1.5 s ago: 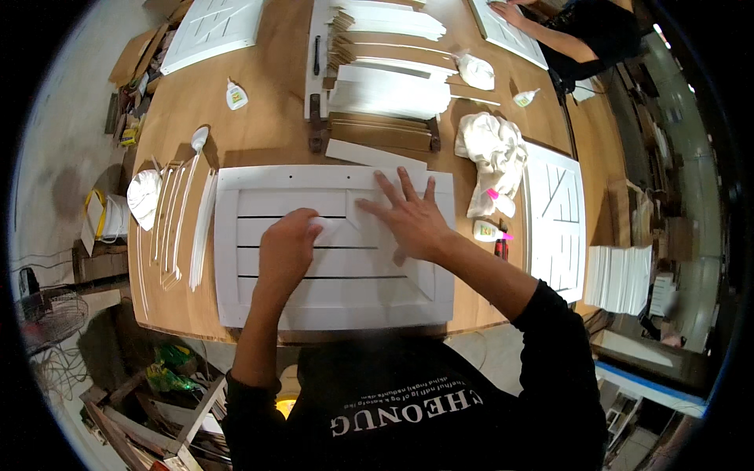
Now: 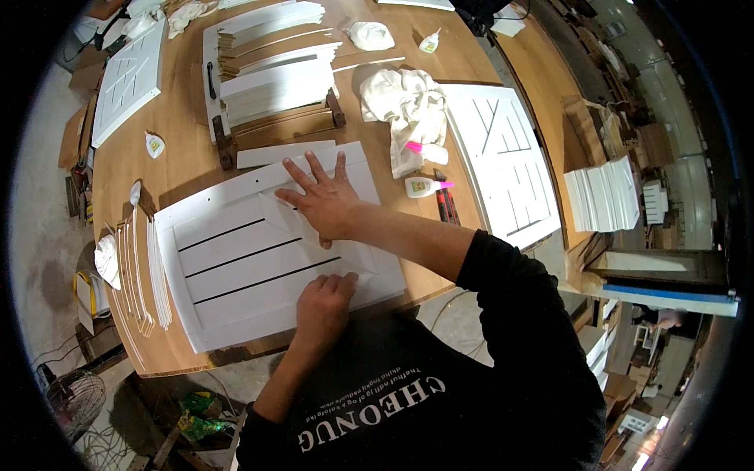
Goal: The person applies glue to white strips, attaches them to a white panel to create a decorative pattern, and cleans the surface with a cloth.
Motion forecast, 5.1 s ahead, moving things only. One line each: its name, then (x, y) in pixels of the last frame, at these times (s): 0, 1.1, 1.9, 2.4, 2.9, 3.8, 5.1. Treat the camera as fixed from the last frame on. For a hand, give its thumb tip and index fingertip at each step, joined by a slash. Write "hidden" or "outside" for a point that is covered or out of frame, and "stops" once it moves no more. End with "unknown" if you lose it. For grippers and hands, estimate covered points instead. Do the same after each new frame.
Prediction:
small white glue bottle: (357, 280) (177, 334) (150, 355) hidden hidden (145, 367) (236, 220)
white strip with square ends: (130, 271) (130, 271) (130, 271) (130, 271) (129, 274) (196, 282) (200, 278)
left hand: (348, 292)/(351, 279) (193, 338)/(179, 327) (158, 347)/(145, 357) (141, 326)/(125, 320) (143, 313)/(137, 312) (213, 332)/(195, 321) (246, 227)/(237, 218)

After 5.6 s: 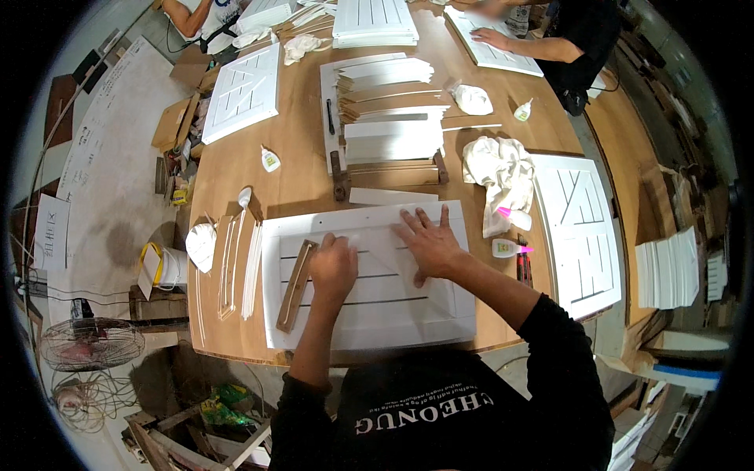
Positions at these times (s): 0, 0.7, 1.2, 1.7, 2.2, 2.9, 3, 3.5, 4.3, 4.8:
small white glue bottle: (351, 244) (355, 241) (318, 251) (220, 328) stops
white strip with square ends: (296, 286) (296, 286) (296, 286) (296, 286) (296, 286) (346, 278) (362, 276) (351, 306) (298, 274) (349, 286)
left hand: (350, 249)/(343, 247) (356, 249)/(348, 245) (315, 265)/(308, 262) (225, 328)/(220, 333) (226, 332)/(205, 341) (337, 321)/(327, 308) (353, 321)/(342, 305) (328, 336)/(356, 326) (306, 326)/(293, 303) (353, 323)/(334, 300)
right hand: (422, 284)/(397, 226) (425, 284)/(397, 225) (427, 284)/(402, 222) (430, 281)/(404, 220) (429, 282)/(402, 222) (370, 296)/(362, 267) (360, 296)/(349, 276) (362, 320)/(323, 319) (372, 266)/(368, 237) (384, 255)/(377, 225)

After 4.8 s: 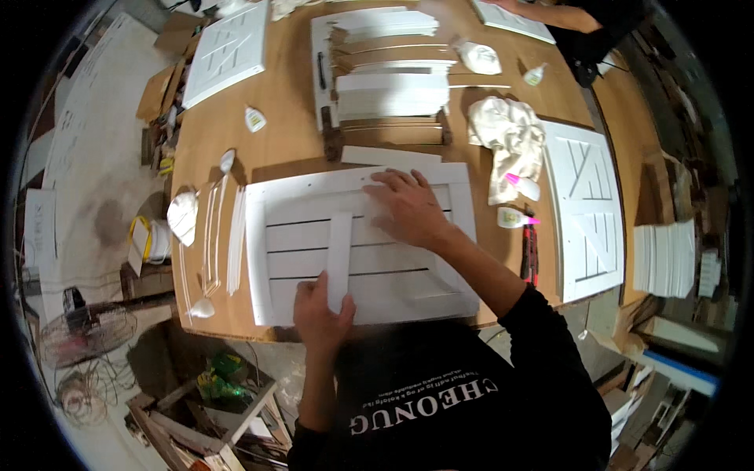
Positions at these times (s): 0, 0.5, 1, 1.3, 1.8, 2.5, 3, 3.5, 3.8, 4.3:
white strip with square ends: (339, 259) (350, 242) (351, 240) (351, 240) (353, 249) stops
left hand: (345, 299)/(324, 274) (361, 281)/(339, 255) (364, 281)/(341, 252) (364, 280)/(341, 250) (357, 292)/(340, 255) (363, 317)/(337, 247) (355, 289)/(329, 237) (352, 279)/(354, 251) (358, 277)/(350, 233) (354, 288)/(347, 216)
right hand: (378, 222)/(370, 190) (379, 219)/(368, 181) (377, 221)/(370, 176) (369, 208)/(368, 170) (357, 210)/(364, 168) (350, 208)/(360, 173) (355, 213)/(362, 169) (367, 218)/(359, 173) (369, 217)/(363, 166) (372, 228)/(366, 172)

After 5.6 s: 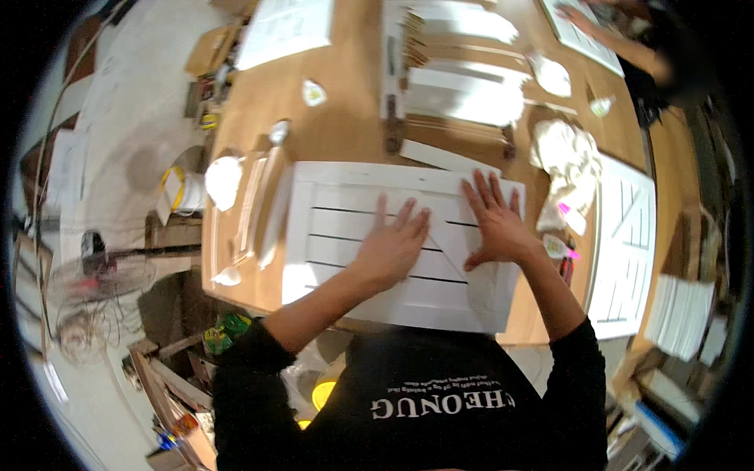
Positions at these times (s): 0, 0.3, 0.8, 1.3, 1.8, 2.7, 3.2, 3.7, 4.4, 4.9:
small white glue bottle: (227, 277) (227, 277) (227, 277) (227, 277) (229, 275) (366, 201) (369, 196) (367, 205) stops
white strip with angled ends: (252, 206) (252, 206) (250, 200) (385, 252) (449, 238) (483, 245) (479, 246) (480, 245) (495, 245) (490, 246)
left hand: (404, 273)/(423, 222) (294, 244)/(274, 226) (253, 242)/(241, 235) (367, 308)/(352, 289) (233, 278)/(221, 282) (366, 214)/(365, 202) (367, 207)/(365, 199) (364, 216)/(363, 209) stops
right hand: (470, 268)/(464, 183) (505, 236)/(504, 223) (449, 262)/(452, 253) (387, 262)/(373, 240) (466, 244)/(437, 219) (496, 257)/(469, 225) (493, 260)/(466, 225) (488, 259)/(465, 227) (504, 257)/(480, 224) (500, 257)/(477, 223)

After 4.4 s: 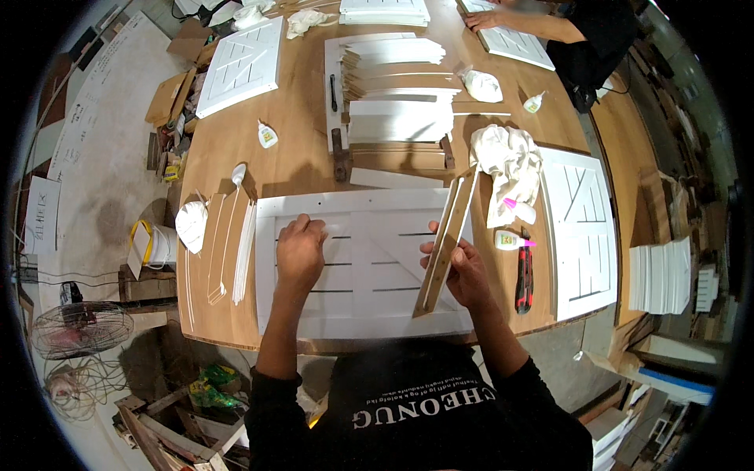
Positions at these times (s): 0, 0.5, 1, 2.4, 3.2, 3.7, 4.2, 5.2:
small white glue bottle: (328, 228) (331, 230) (327, 222) (255, 325) (220, 320) (205, 318) stops
white strip with angled ends: (447, 244) (442, 245) (443, 246) (414, 254) (422, 254) (377, 261) (374, 262) (306, 269)
left hand: (322, 236)/(321, 231) (327, 236)/(323, 232) (324, 227)/(320, 218) (254, 322)/(250, 313) (256, 318)/(257, 308) (209, 321)/(205, 322) (221, 317)/(206, 321) (302, 319)/(288, 298)
right hand: (456, 252)/(431, 230) (452, 252)/(428, 229) (453, 255)/(428, 231) (425, 258)/(398, 241) (435, 259)/(409, 241) (394, 262)/(364, 244) (387, 263)/(360, 246) (427, 268)/(386, 233)

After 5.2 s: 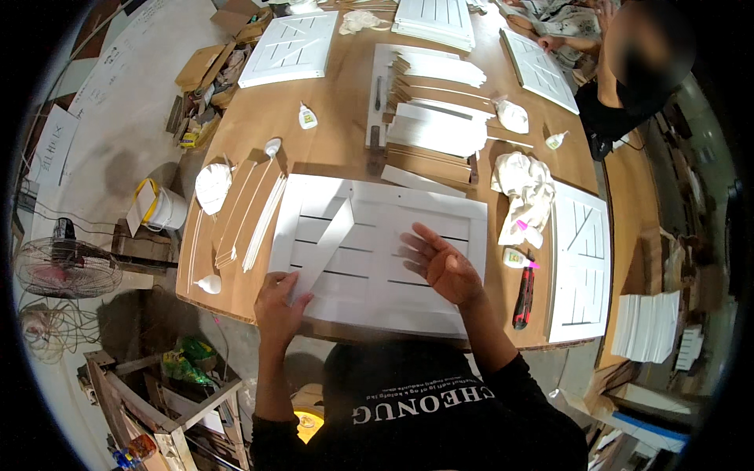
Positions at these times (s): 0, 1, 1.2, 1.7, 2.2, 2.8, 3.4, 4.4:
white strip with angled ends: (324, 250) (338, 243) (336, 244) (304, 249) (330, 247) (337, 243) (342, 242) (329, 253)
left hand: (310, 298)/(301, 275) (311, 275)/(307, 251) (309, 275)/(305, 251) (282, 291)/(313, 280) (305, 286)/(298, 262) (311, 273)/(309, 248) (313, 276)/(313, 250) (290, 281)/(274, 254)
right hand: (449, 262)/(412, 228) (453, 263)/(424, 231) (451, 263)/(422, 231) (428, 272)/(401, 241) (438, 274)/(415, 243) (412, 253)/(407, 221) (384, 209)/(385, 187) (372, 218)/(383, 183)

